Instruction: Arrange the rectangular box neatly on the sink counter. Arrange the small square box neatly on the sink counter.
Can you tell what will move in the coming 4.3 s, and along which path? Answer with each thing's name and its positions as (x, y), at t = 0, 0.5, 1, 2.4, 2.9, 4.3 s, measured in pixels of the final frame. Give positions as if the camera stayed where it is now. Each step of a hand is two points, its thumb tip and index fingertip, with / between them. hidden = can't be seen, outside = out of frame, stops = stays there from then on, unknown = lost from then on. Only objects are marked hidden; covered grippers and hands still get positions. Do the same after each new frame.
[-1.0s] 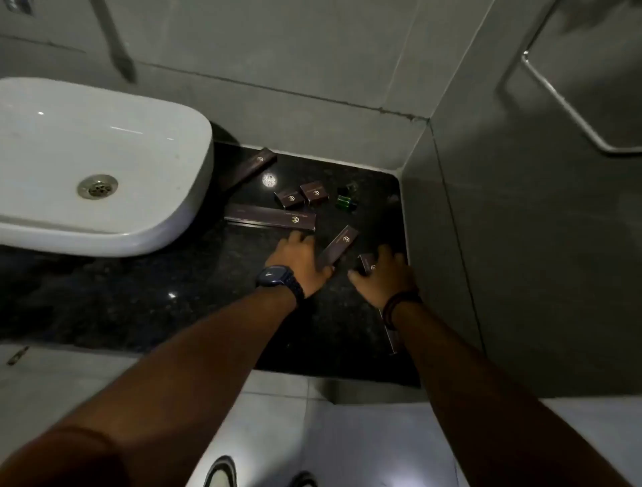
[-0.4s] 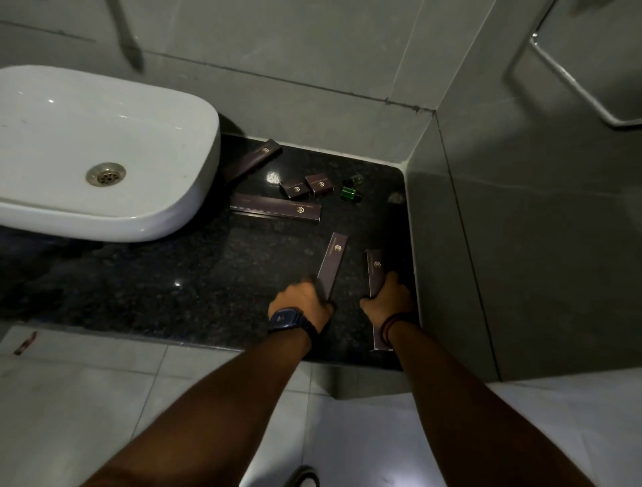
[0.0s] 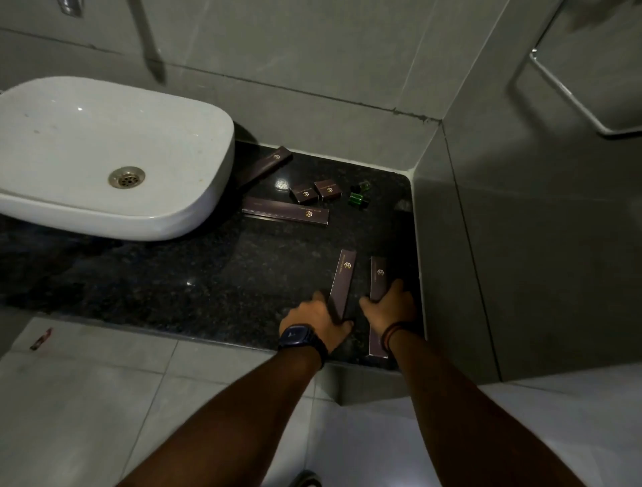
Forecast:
long brown rectangular box: (340, 291) (340, 306) stops
long brown rectangular box: (286, 212) (285, 209) hidden (278, 290) stops
long brown rectangular box: (262, 168) (262, 168) (266, 163) (238, 280) hidden (236, 282)
small square brown box: (328, 190) (328, 190) (328, 190) (328, 190) (328, 190) (307, 208)
left hand: (352, 321)/(323, 305) (292, 218)/(285, 212) (283, 175)/(272, 154) (254, 282)/(238, 272) (282, 230)/(263, 216) (271, 220)/(285, 198)
right hand: (359, 300)/(390, 284) (317, 241)/(329, 227) (277, 219)/(285, 203) (285, 310)/(261, 287) (303, 248)/(301, 225) (301, 219)/(307, 197)

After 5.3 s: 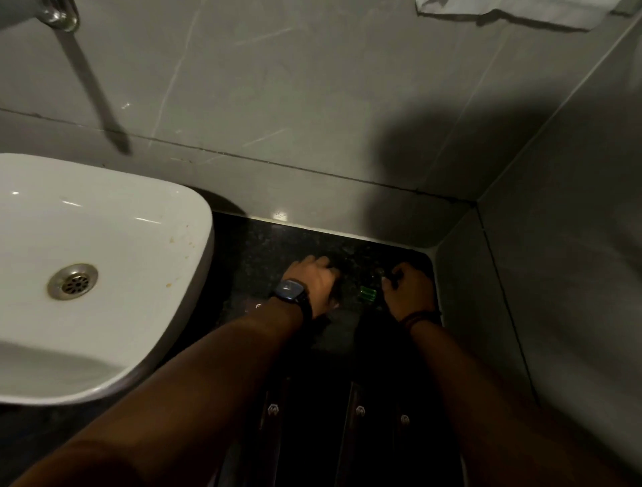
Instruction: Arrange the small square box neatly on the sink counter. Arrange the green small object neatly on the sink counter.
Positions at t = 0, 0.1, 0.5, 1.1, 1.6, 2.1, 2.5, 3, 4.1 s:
long brown rectangular box: (407, 460) (407, 460) (407, 460) (407, 460) (407, 460) (407, 460) (399, 462) (412, 481) outside
long brown rectangular box: (267, 447) (267, 447) (267, 447) (267, 447) (267, 447) (267, 447) (267, 447) (267, 447) (285, 440)
long brown rectangular box: (208, 436) (208, 436) (208, 436) (208, 436) (208, 436) (208, 436) (208, 436) (208, 436) (227, 421)
small green bottle: (367, 294) (367, 294) (367, 303) (368, 318) (368, 330) (369, 341) stops
small yellowish bottle with dark cap: hidden hidden (381, 275) (411, 321) (406, 336) (408, 346) (400, 345) stops
left hand: (340, 303)/(338, 275) (357, 301)/(360, 281) (370, 296)/(374, 282) (378, 330)/(370, 314) (377, 336)/(366, 329) (377, 365)/(353, 324) (384, 446)/(344, 393) (387, 458)/(352, 415) (246, 436)/(214, 405)
right hand: (387, 281)/(392, 276) (394, 283)/(391, 269) (380, 277)/(378, 272) (404, 328)/(405, 326) (400, 343)/(402, 339) (398, 358)/(413, 339) (387, 439)/(416, 413) (389, 467)/(414, 438) (260, 451)/(307, 401)

